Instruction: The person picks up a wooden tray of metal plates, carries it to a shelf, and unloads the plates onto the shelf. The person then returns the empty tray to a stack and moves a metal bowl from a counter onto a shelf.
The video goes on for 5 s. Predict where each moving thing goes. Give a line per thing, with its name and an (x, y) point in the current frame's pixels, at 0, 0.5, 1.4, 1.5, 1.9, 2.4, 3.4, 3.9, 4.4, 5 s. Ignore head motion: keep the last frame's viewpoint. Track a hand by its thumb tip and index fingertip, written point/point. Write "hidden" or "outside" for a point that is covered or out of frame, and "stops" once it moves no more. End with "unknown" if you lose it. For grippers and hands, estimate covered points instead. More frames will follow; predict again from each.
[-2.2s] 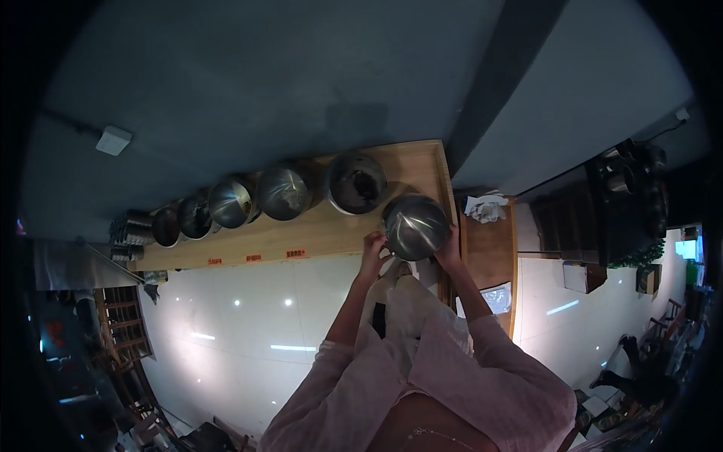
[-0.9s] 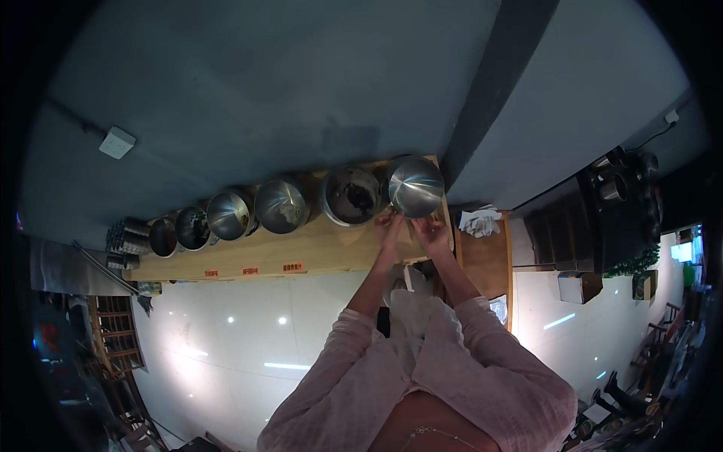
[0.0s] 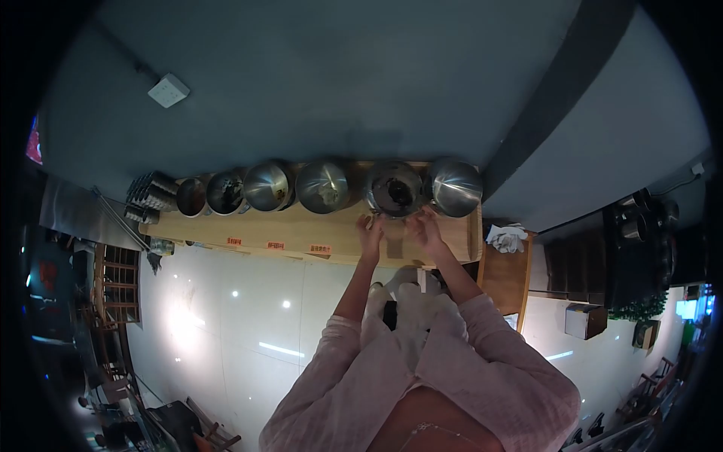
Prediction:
left hand: (382, 218)/(365, 215) (378, 209)/(364, 202) (397, 258)/(395, 232) (403, 267)/(404, 240) (464, 353)/(487, 335) (514, 427)/(534, 415) (633, 365)/(642, 351) (663, 313)/(666, 301) (673, 233)/(673, 224) (672, 216)/(667, 209)
right hand: (419, 216)/(421, 212) (416, 215)/(422, 206) (423, 249)/(428, 242) (428, 268)/(439, 259) (472, 362)/(493, 355) (508, 439)/(526, 435) (634, 372)/(643, 365) (666, 321)/(672, 312) (680, 245)/(681, 243) (672, 231)/(669, 229)

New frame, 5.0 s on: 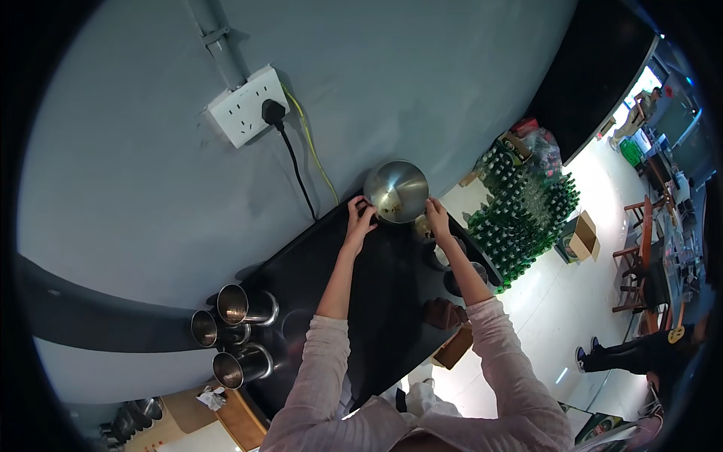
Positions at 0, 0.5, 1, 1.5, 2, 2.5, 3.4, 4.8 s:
steel bowl with yellowish food scraps: (396, 192) (376, 250) (349, 422) outside outside hidden outside (123, 447)
left hand: (373, 207)/(364, 198) (363, 280)/(342, 267) (355, 447)/(330, 444) outside outside outside outside outside/(124, 451)
right hand: (427, 201)/(426, 198) (412, 253)/(413, 243) (383, 401)/(378, 390) outside outside outside outside (130, 448)/(129, 445)

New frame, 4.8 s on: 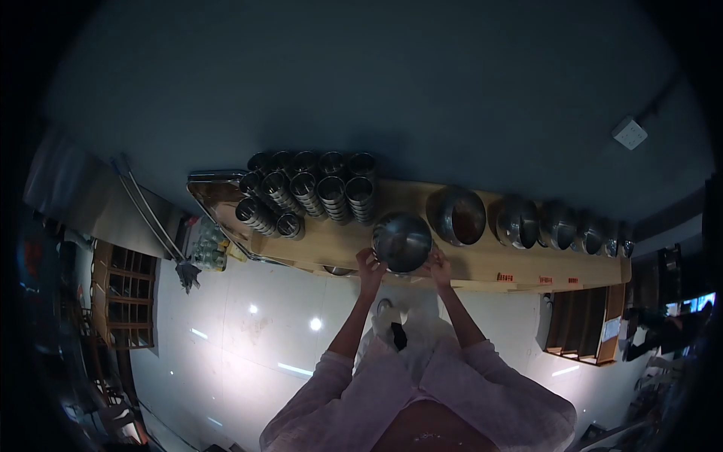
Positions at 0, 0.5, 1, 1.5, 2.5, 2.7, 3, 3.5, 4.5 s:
steel bowl with yellowish food scraps: (401, 242) (406, 221) (407, 208) stops
left hand: (384, 264)/(371, 250) (388, 243)/(376, 233) (389, 229)/(378, 222) (451, 240)/(450, 235) (419, 251)/(412, 244) (390, 235)/(379, 228) (390, 231)/(380, 223) (406, 235)/(393, 225) (493, 317)/(492, 318)
right hand: (430, 255)/(429, 248) (431, 242)/(423, 243) (447, 256)/(445, 254) (473, 249)/(473, 242) (442, 255)/(439, 250) (415, 252)/(411, 247) (418, 248)/(417, 236) (434, 243)/(431, 236) (496, 319)/(496, 319)

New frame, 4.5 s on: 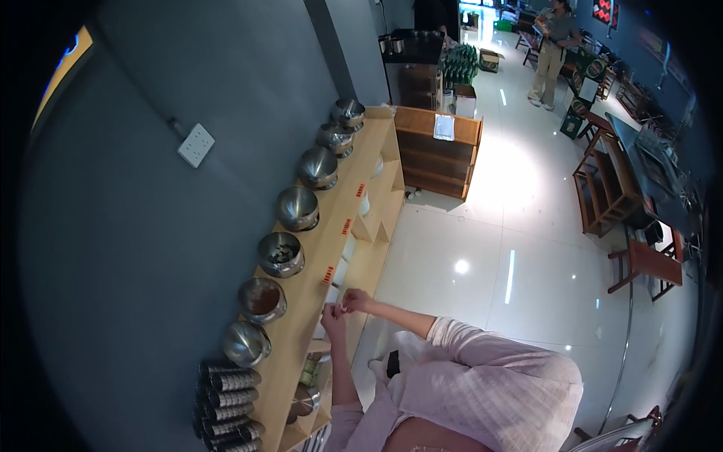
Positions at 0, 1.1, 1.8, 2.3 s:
left hand: (335, 308)/(337, 309) (490, 220)/(494, 202) (566, 233)/(576, 222) (547, 241)/(546, 242)
right hand: (342, 303)/(343, 302) (491, 219)/(493, 204) (579, 236)/(585, 233) (611, 261)/(614, 263)

